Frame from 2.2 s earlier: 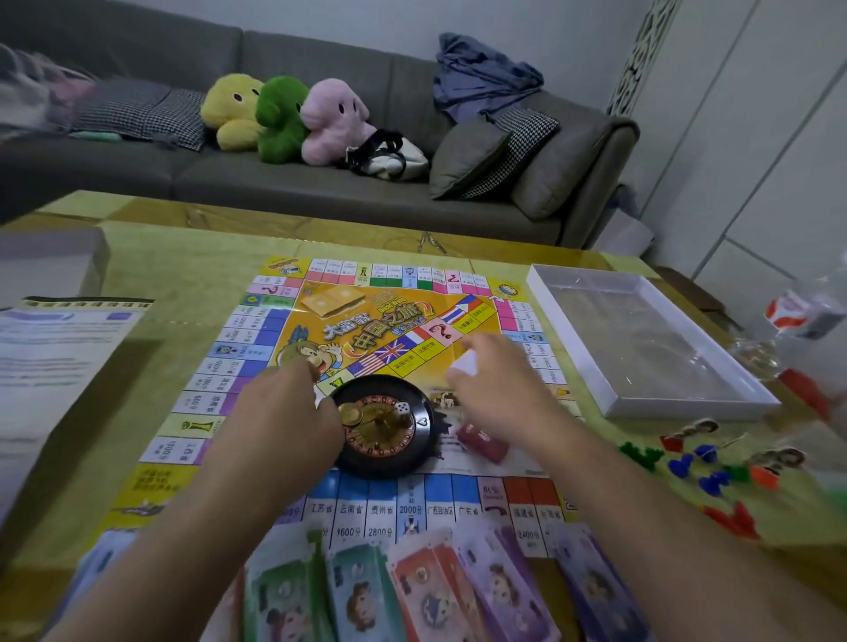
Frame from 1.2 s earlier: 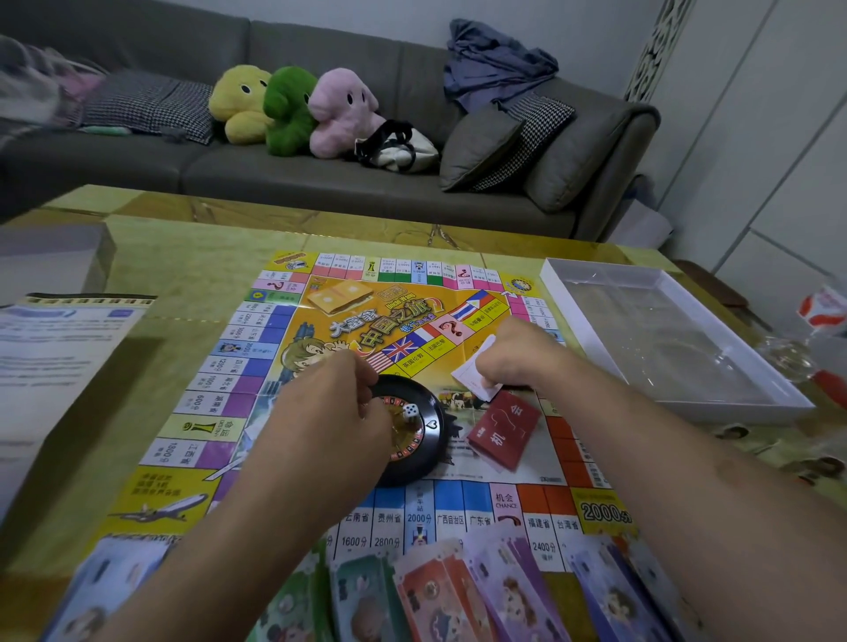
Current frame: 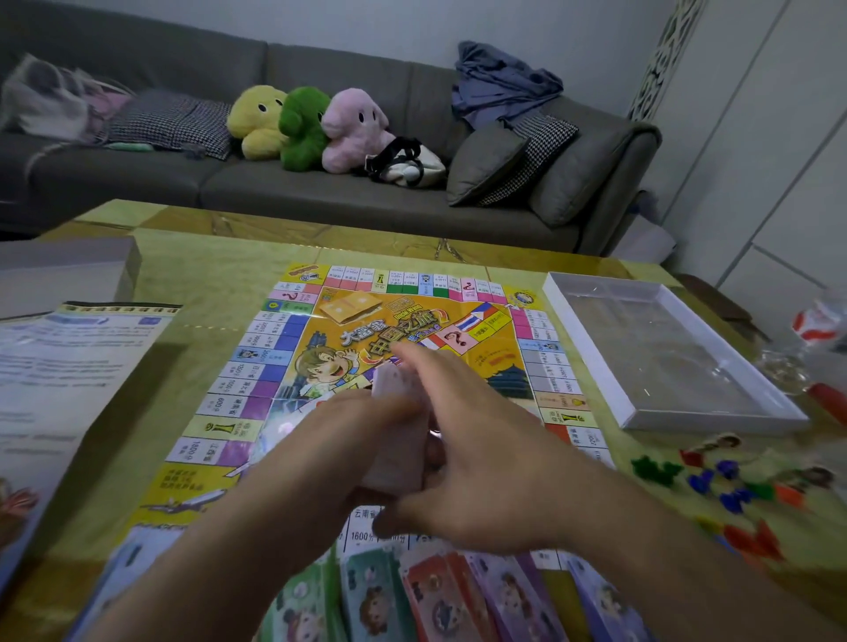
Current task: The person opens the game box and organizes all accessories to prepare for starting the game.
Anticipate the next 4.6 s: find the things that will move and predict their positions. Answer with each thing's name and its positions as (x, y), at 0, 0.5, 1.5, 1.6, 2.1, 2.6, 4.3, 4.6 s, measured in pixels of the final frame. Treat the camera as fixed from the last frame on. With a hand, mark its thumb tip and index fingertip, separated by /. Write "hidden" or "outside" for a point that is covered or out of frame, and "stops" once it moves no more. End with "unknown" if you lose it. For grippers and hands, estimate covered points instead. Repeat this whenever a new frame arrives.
white card deck: (398, 430) (415, 445) (372, 372) (372, 350) (416, 298) (409, 319) stops
blue-topped play money stack: (116, 576) (116, 576) (116, 576) (116, 576) (116, 576) (116, 576) (127, 504) (85, 486)
left hand: (426, 423)/(424, 430) (440, 413)/(451, 419) (376, 348)/(397, 347) (385, 338)/(393, 340) (352, 358)/(353, 339) (223, 350)/(246, 341) (121, 521)/(108, 527) (58, 466)/(76, 482)
right hand: (367, 517)/(386, 341) (379, 501)/(398, 344) (356, 403)/(364, 387) (359, 379)/(368, 369) (412, 314)/(422, 305) (374, 392)/(353, 387) (64, 569)/(152, 423) outside/(107, 585)

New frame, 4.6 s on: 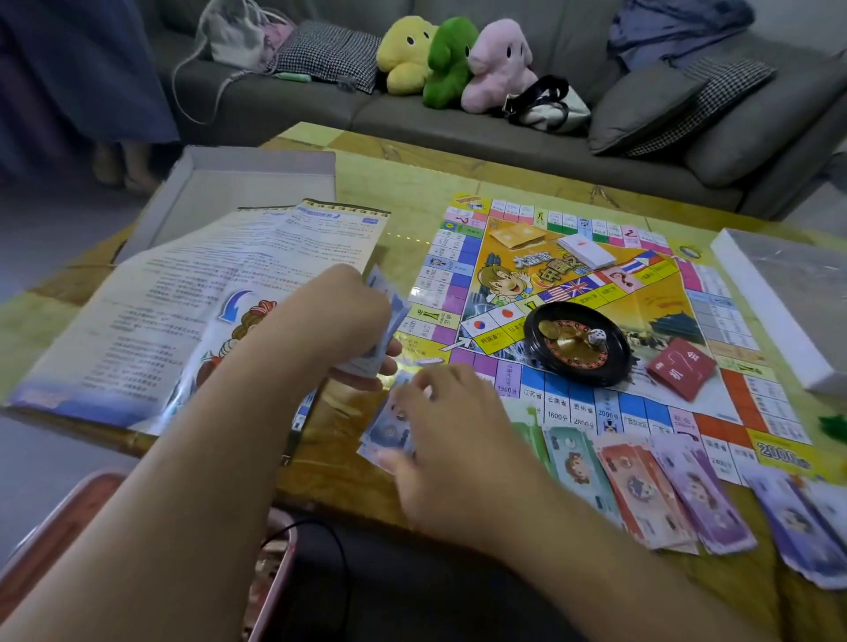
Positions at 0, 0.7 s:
blue-topped play money stack: (379, 324) (458, 338)
left hand: (367, 304)/(383, 317) (477, 325)/(482, 335)
right hand: (373, 444)/(394, 395) (580, 363)/(577, 341)

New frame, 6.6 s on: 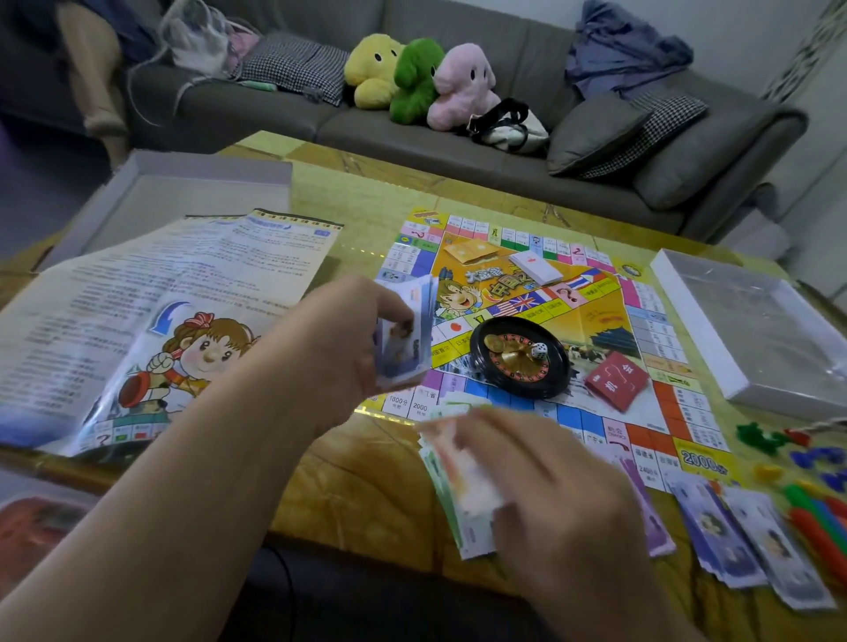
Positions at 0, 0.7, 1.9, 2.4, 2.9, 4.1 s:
blue-topped play money stack: (405, 334) (489, 376) hidden hidden (435, 336) (472, 378)
orange play money stack: (461, 461) (522, 404) hidden hidden hidden hidden
green play money stack: (457, 510) (457, 510) (457, 510) (463, 484) (445, 472) (511, 384)
left hand: (416, 321)/(426, 317) (509, 375)/(500, 379) unknown
right hand: (504, 442)/(472, 419) (527, 421)/(521, 344) (512, 443)/(518, 323) (450, 506)/(474, 413) (442, 481)/(424, 410) (496, 371)/(484, 327)

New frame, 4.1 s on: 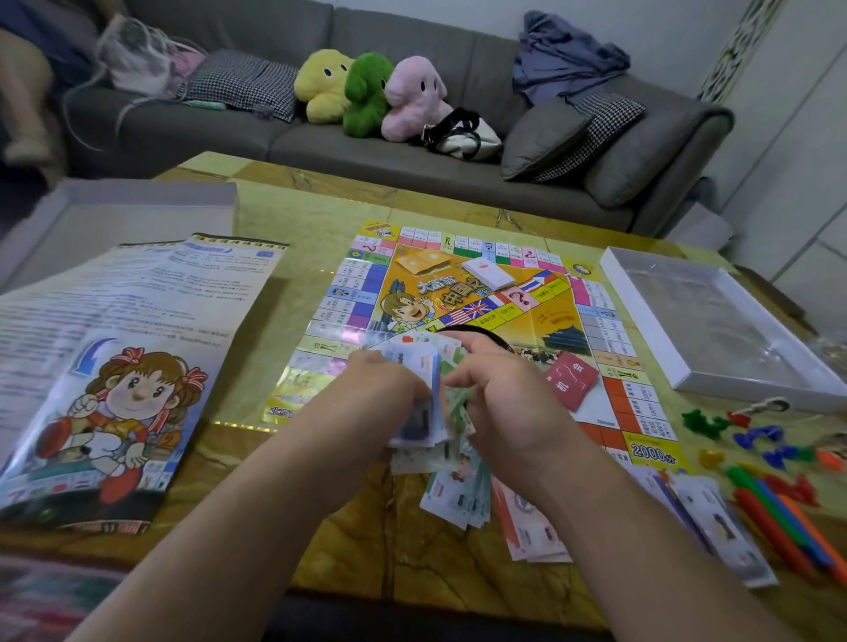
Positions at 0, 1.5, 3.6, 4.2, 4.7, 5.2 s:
blue-topped play money stack: (416, 393) (440, 408) (435, 405) (500, 423) (498, 422) (461, 398)
teal play money stack: (459, 486) (459, 486) (482, 402) hidden hidden hidden
left hand: (427, 387)/(401, 373) (453, 403)/(461, 402) (446, 384)/(421, 385) (533, 419)/(509, 406) (518, 410)/(502, 394) (487, 384)/(465, 377)
right hand: (438, 384)/(425, 340) (410, 463)/(421, 307) (446, 406)/(450, 369) unknown

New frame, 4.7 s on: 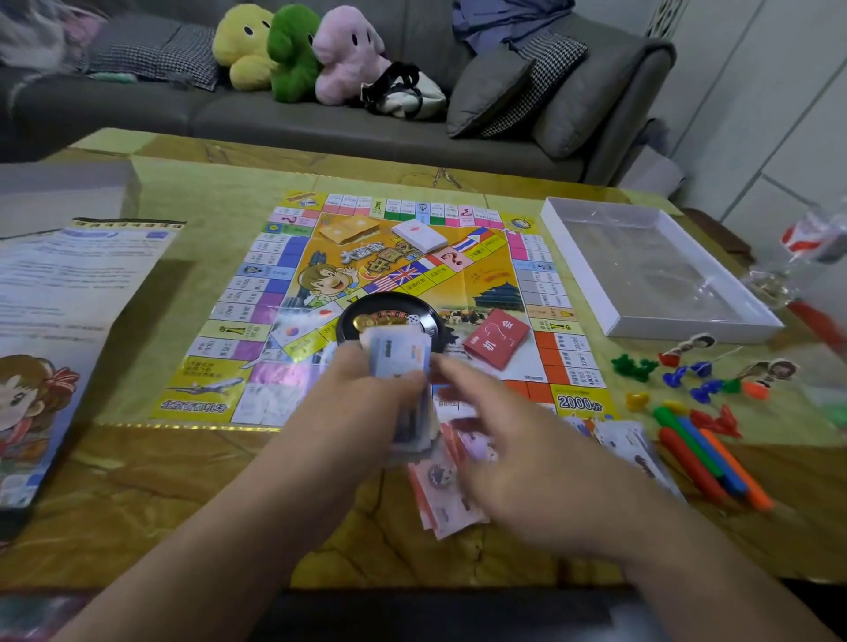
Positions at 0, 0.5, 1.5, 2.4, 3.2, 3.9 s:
blue-topped play money stack: (400, 390) (361, 370) (396, 419) (422, 446) (354, 384) (395, 399)
red play money stack: (446, 490) (435, 488) (446, 422) hidden (381, 560) (460, 388)
left hand: (418, 376)/(405, 361) (385, 351)/(367, 347) (436, 400)/(418, 394) (460, 435)/(446, 415) (360, 373)/(375, 369) (396, 374)/(444, 376)
right hand: (447, 456)/(402, 352) (430, 496)/(421, 416) (428, 423)/(419, 374) (382, 499)/(379, 363) (378, 623)/(388, 587) (484, 409)/(461, 370)

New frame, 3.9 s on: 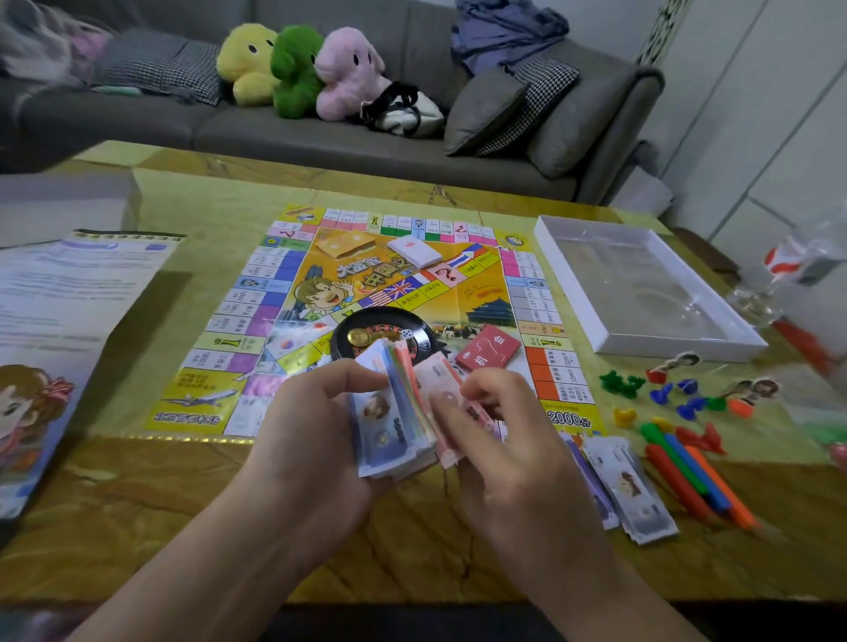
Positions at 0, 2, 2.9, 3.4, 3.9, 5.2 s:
blue-topped play money stack: (386, 413) (468, 459) (392, 395) (389, 392) (421, 415) (482, 417)
light purple play money stack: hidden hidden (431, 536) (400, 584) (532, 398) (510, 395)
left hand: (387, 389)/(435, 391) (486, 445)/(485, 467) (410, 378)/(414, 373) (408, 375)/(410, 370) (437, 397)/(452, 390) (505, 414)/(499, 391)
right hand: (473, 425)/(452, 386) (435, 512)/(454, 352) (433, 600)/(431, 570) (404, 593)/(407, 590) (601, 410)/(563, 377) (494, 435)/(484, 409)

